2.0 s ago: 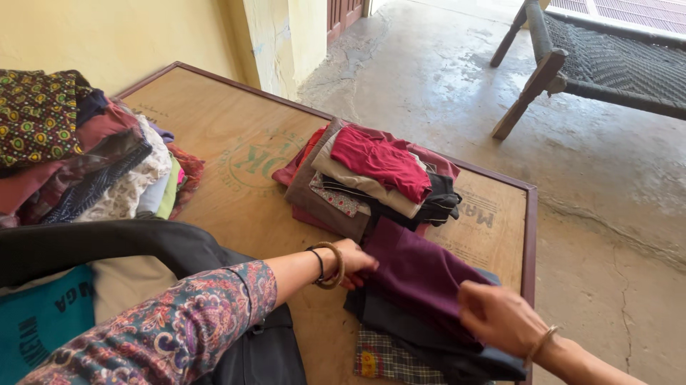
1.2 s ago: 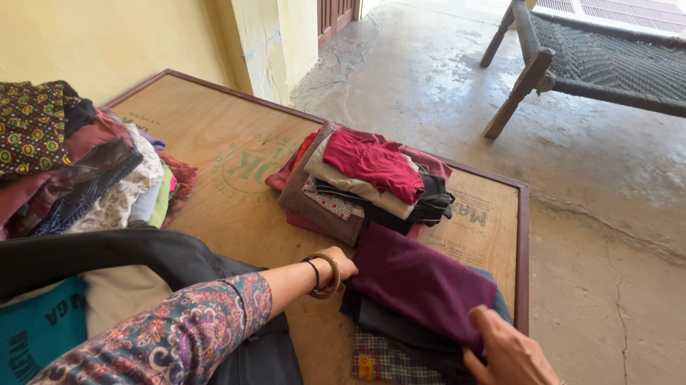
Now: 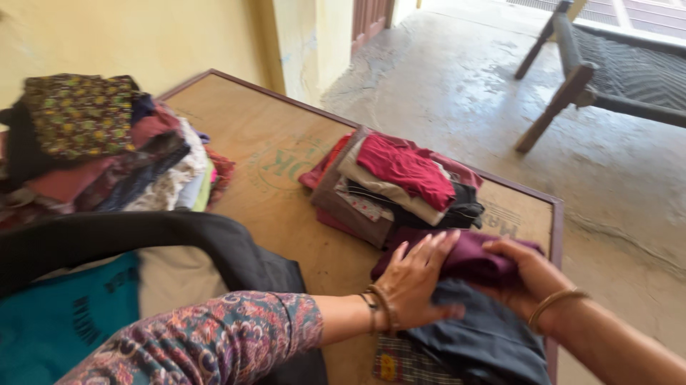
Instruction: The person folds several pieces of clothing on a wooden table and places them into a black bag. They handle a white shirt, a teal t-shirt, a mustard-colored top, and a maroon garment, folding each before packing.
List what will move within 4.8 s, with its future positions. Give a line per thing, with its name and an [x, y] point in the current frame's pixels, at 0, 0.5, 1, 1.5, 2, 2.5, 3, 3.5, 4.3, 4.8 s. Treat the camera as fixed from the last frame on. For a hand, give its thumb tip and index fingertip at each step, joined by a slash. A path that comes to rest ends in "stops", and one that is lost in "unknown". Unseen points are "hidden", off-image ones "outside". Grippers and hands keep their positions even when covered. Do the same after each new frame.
folded maroon-purple garment: [459, 257] [329, 130] outside [47, 354] [89, 337] [82, 348] [85, 336] [102, 349] [127, 323] [96, 369]
black bag: [139, 299] [139, 299] [139, 299] [139, 299] [139, 299] [139, 299] [139, 299] [139, 299] [201, 311] [181, 325]
left hand: [464, 312]/[452, 231] [313, 130]/[314, 92] outside/[25, 174] [84, 336]/[120, 322] [127, 319]/[155, 285] [147, 322]/[102, 291] [190, 362]/[182, 266] [203, 364]/[197, 276] outside/[221, 369] [198, 300]/[217, 291]
right hand: [489, 242]/[481, 244] [424, 177]/[448, 141] [89, 266]/[98, 228] [170, 341]/[170, 324] [183, 316]/[224, 282] [177, 290]/[209, 253] [172, 279]/[187, 232] [193, 321]/[212, 314] [207, 350]/[210, 337] [195, 359]/[203, 344]

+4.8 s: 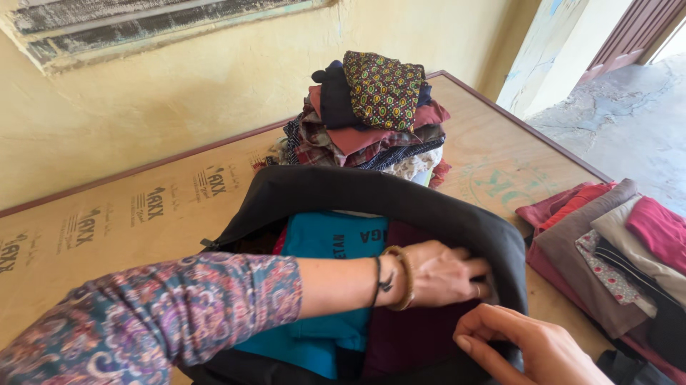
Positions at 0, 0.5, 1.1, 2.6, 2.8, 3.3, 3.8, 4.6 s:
folded maroon-purple garment: [416, 315] [420, 297] [437, 272] [418, 306] stops
black bag: [364, 283] [367, 276] [359, 276] [350, 275] [345, 276] [342, 275] [335, 279] [351, 279]
left hand: [466, 293]/[478, 293] [457, 328]/[481, 295] [430, 322]/[456, 305] [371, 221]/[399, 217] [364, 220]/[397, 219] [376, 211]/[385, 206] [368, 223]/[401, 222] [403, 228]/[436, 219]
right hand: [467, 349]/[468, 338] [465, 342]/[463, 327] [493, 299]/[494, 294] [486, 284]/[454, 220] [474, 278]/[455, 223] [443, 289]/[440, 228] [478, 286]/[453, 233] [503, 280]/[519, 268]

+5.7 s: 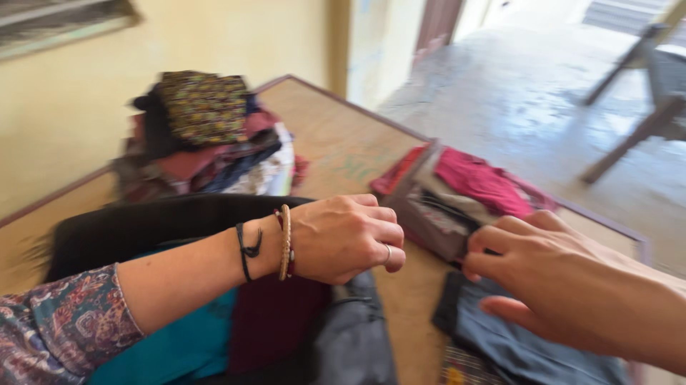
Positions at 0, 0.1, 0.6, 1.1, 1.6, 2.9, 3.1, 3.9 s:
crimson red garment: [480, 182] [480, 182] [480, 182] [480, 182] [461, 185] [535, 145] [606, 152] [540, 261]
left hand: [373, 266]/[388, 271] [414, 276]/[427, 277] [449, 267]/[461, 258] [488, 219]/[504, 195] [492, 213]/[500, 192] [537, 116]/[541, 128] [613, 101]/[619, 114] [587, 199]/[588, 204]
right hand: [491, 315]/[480, 283] [503, 304]/[488, 270] [559, 328]/[552, 306] [542, 281]/[538, 264] [548, 289]/[542, 273] [568, 237]/[615, 198] [657, 179]/outside [625, 198]/[602, 205]

